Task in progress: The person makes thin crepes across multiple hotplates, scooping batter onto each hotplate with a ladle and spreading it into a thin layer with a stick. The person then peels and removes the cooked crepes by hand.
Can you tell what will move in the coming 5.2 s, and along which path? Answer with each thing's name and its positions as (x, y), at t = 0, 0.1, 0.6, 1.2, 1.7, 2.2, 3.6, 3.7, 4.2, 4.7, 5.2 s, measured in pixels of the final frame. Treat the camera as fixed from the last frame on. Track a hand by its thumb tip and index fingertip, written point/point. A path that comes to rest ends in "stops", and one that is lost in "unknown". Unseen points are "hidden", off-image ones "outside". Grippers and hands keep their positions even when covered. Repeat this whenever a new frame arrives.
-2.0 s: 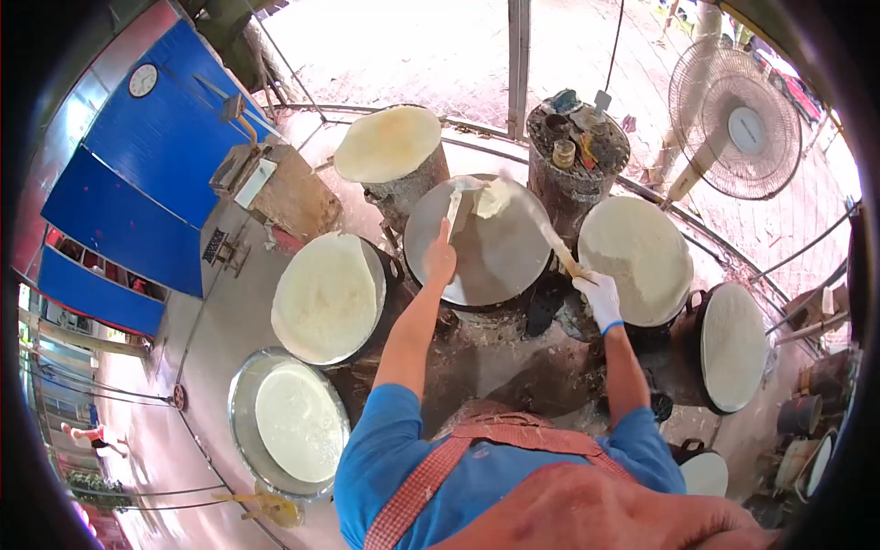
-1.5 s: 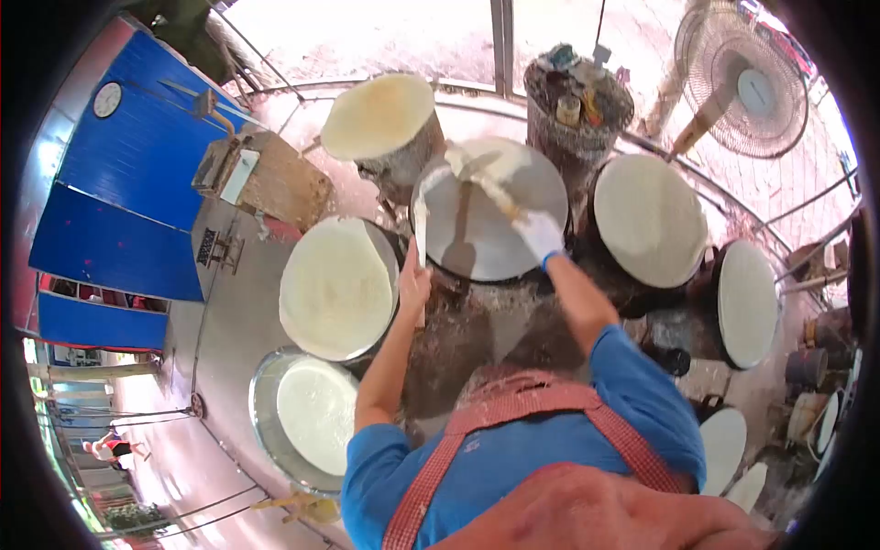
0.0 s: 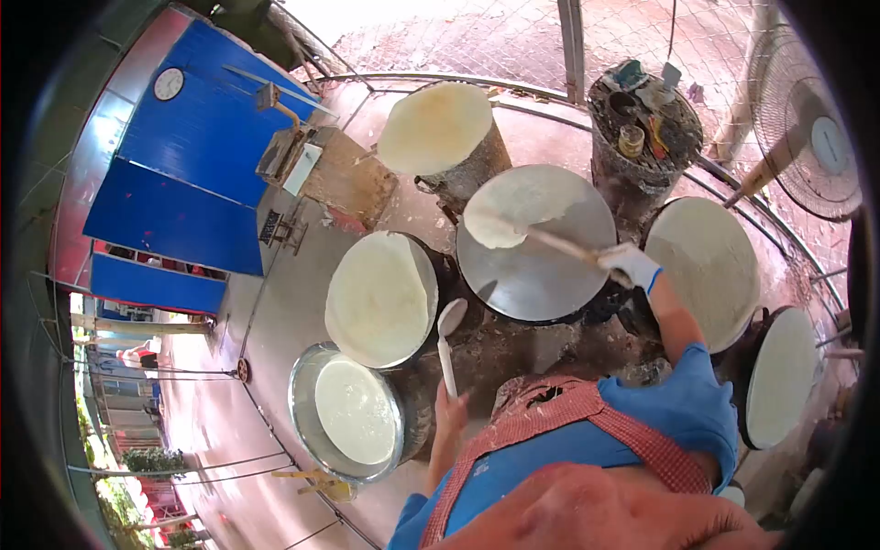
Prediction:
metal ladle with white handle: (445, 355) (448, 366) (453, 397) (451, 424) (441, 438) (420, 451) (468, 434) (469, 430) (471, 433) (449, 414) (462, 339)
flat wooden spreading stick: (553, 241) (556, 203) (528, 241) (549, 273) (614, 300) (564, 345) (582, 330) (610, 307) (566, 289) (614, 258) (602, 307)
left hand: (466, 390)/(447, 371) (470, 400)/(452, 383) (471, 427)/(465, 422) (470, 448)/(467, 447) (451, 458)/(451, 455) (422, 474)/(424, 460) (463, 455)/(459, 468) (467, 452)/(462, 466) (465, 454)/(468, 456) (448, 437)/(457, 423) (471, 354)/(466, 359)
right hand: (597, 257)/(594, 259) (593, 236)/(591, 240) (579, 241)/(579, 246) (618, 255)/(614, 257) (683, 322)/(680, 317) (572, 388)/(580, 380) (598, 347)/(604, 339) (612, 338)/(617, 329) (576, 305)/(576, 295) (609, 296)/(613, 288) (616, 318)/(621, 310)

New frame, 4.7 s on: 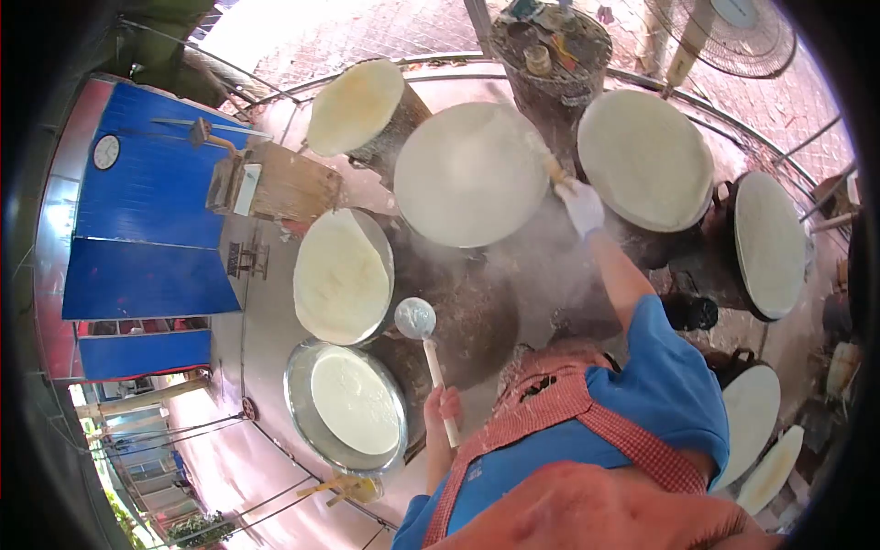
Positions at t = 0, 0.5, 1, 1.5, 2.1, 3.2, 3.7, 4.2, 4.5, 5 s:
metal ladle with white handle: (432, 362) (419, 277) (447, 292) (417, 387) (390, 449) (363, 395) (360, 437) (384, 436) (331, 468) (213, 538)
flat wooden spreading stick: (547, 161) (552, 212) (504, 227) (410, 285) (328, 334) (396, 62) (330, 356) (372, 407) (348, 416) (200, 440)
thin round cooked crepe: (341, 276) (341, 276) (341, 276) (341, 276) (332, 278) (362, 111) (349, 112) stops
left hand: (437, 386)/(442, 369) (432, 290)/(429, 296) (463, 293)/(460, 296) (425, 396)/(424, 388) (400, 457)/(396, 452) (373, 405)/(370, 396) (371, 441)/(369, 435) (387, 433)/(391, 438) (328, 465)/(333, 463) (229, 538)/(223, 530)
right hand: (555, 198)/(557, 191) (569, 218)/(572, 210) (568, 274)/(567, 263) (483, 316)/(487, 296) (340, 310)/(339, 300) (400, 99)/(418, 102) (335, 333)/(336, 323) (388, 395)/(390, 379) (374, 405)/(372, 390) (264, 432)/(256, 418)

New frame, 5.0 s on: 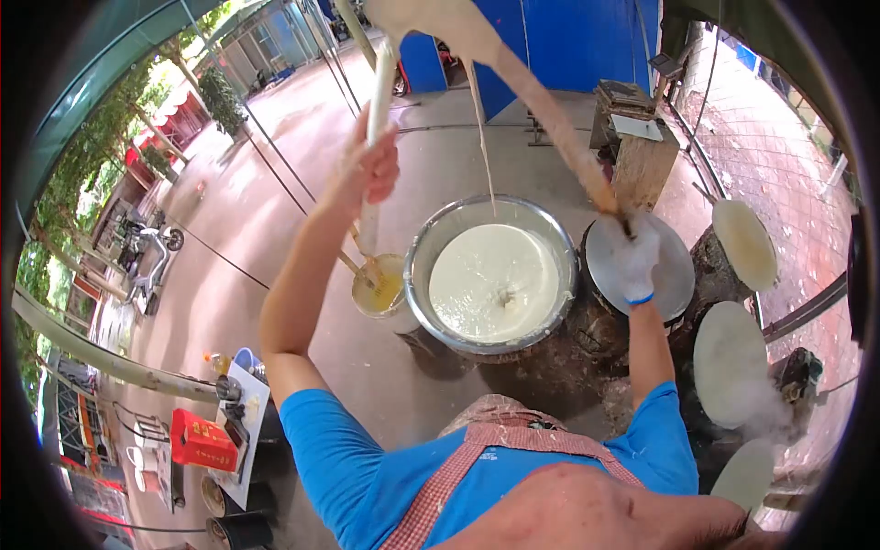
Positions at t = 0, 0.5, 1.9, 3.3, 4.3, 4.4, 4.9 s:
metal ladle with white handle: (381, 103) (480, 228) (627, 194) (522, 313) (491, 363) (488, 367) (461, 360)
flat wooden spreading stick: (550, 118) (564, 273) (661, 265) (653, 254) (652, 287) (653, 285) (679, 345)
left hand: (399, 138)/(397, 126) (475, 265)/(479, 253) (609, 230)/(613, 202) (525, 348)/(518, 333) (494, 384)/(488, 391) (491, 387)/(484, 395) (458, 373)/(454, 385)
right hand: (601, 226)/(610, 215) (593, 334)/(594, 331) (656, 293)/(658, 292) (675, 292)/(669, 294) (693, 309)/(692, 314) (685, 303)/(682, 304) (707, 390)/(704, 386)

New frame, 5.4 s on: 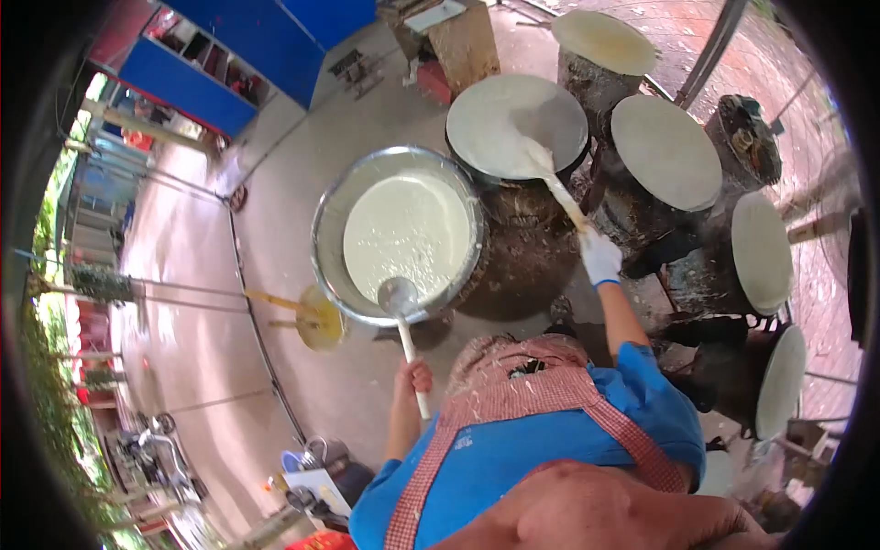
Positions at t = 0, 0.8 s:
metal ladle with white handle: (407, 341) (427, 324)
flat wooden spreading stick: (558, 190) (583, 163)
left hand: (413, 357)/(409, 371) (433, 345)/(433, 334)
right hand: (572, 235)/(578, 233) (594, 195)/(597, 195)

